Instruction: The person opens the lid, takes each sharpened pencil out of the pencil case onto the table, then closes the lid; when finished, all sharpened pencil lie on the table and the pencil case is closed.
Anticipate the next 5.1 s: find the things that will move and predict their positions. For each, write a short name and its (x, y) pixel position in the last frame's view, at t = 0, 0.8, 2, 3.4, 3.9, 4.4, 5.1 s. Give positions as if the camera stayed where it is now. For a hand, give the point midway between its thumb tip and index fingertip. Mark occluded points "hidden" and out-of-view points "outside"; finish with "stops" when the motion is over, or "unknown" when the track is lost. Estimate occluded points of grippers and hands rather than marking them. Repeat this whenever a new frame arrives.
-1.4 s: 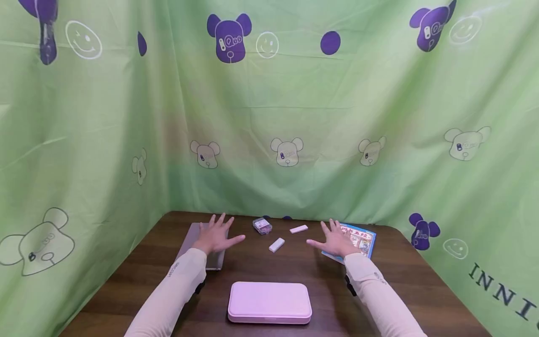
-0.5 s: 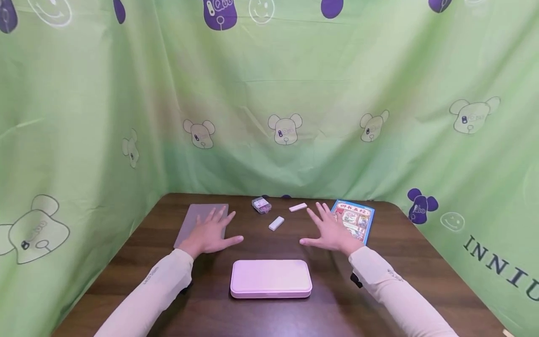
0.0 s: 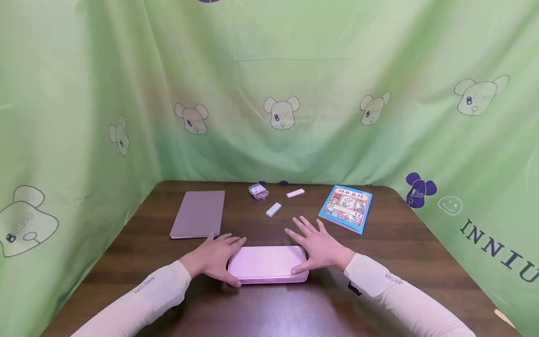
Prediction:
pink pencil case: (268, 265) (267, 264) (268, 248) stops
black pencil: hidden hidden (268, 260) (295, 246) (327, 235) (344, 238) (344, 241)
left hand: (247, 263) (246, 263) (239, 253) stops
right hand: (292, 252) (293, 259) (302, 215) (322, 243) (353, 239) (373, 245) (370, 246)

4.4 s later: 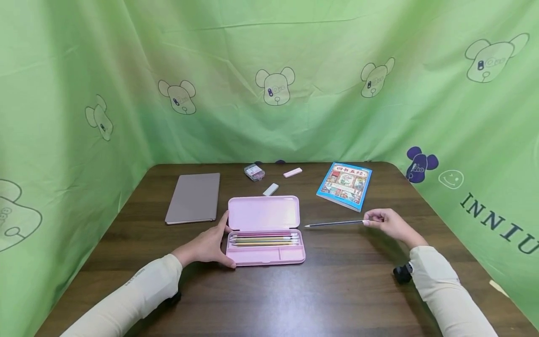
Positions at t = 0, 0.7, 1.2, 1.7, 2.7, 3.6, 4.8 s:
pale yellow pencil: (264, 240) (264, 240) (264, 240) (264, 240) (264, 240) (268, 235) (316, 227)
right hand: (370, 225) (367, 226) (353, 223) (333, 226) (295, 240) (298, 233) (343, 230)

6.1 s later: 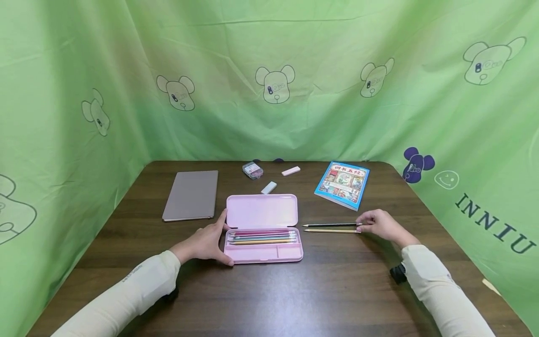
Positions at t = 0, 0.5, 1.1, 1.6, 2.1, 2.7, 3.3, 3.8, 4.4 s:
pink patterned pencil: hidden hidden hidden hidden (263, 234) (263, 235) (266, 232) (289, 228) (308, 224)
right hand: (362, 229) (346, 224) (323, 226) (306, 231) (295, 238) (294, 241) (297, 237) (314, 230) (336, 228)

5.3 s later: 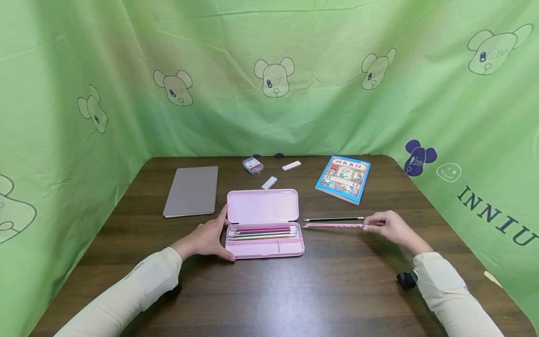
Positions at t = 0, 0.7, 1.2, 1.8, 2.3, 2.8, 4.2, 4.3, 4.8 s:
light blue pencil: (264, 234) (264, 234) (264, 234) (264, 234) (264, 234) (263, 234) (297, 221) (303, 220) (329, 223)
right hand: (370, 231) (371, 224) (357, 225) (329, 222) (303, 227) (293, 236) (328, 220) (333, 220) (361, 226)

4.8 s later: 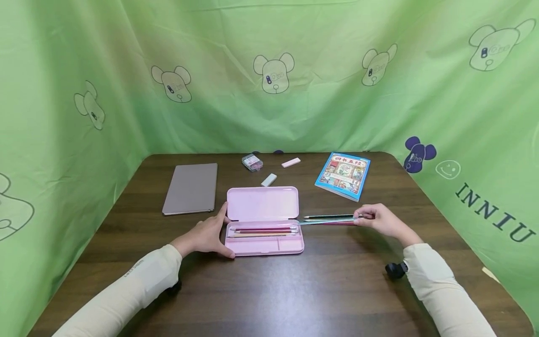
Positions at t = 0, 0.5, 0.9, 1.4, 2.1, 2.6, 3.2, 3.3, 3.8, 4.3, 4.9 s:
rose red pencil: (264, 229) (264, 229) (264, 229) (264, 229) (264, 229) (264, 229) (264, 230) (264, 230) (266, 230) (287, 221) (314, 222)
right hand: (360, 223) (367, 229) (365, 224) (345, 217) (311, 222) (295, 229) (293, 234) (293, 234) (294, 232) (314, 223) (344, 225)

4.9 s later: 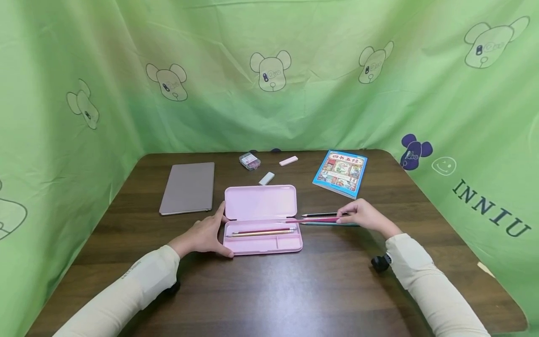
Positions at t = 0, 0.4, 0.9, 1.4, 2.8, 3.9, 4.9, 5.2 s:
rose red pencil: (313, 220) (333, 220) (334, 227) (353, 227) stops
orange-yellow pencil: (261, 233) (261, 233) (261, 233) (261, 233) (261, 234) (263, 232) (298, 223) (312, 223)
right hand: (342, 223) (365, 225) (365, 230) (349, 221) (293, 232) (293, 232) (332, 227) (348, 229)

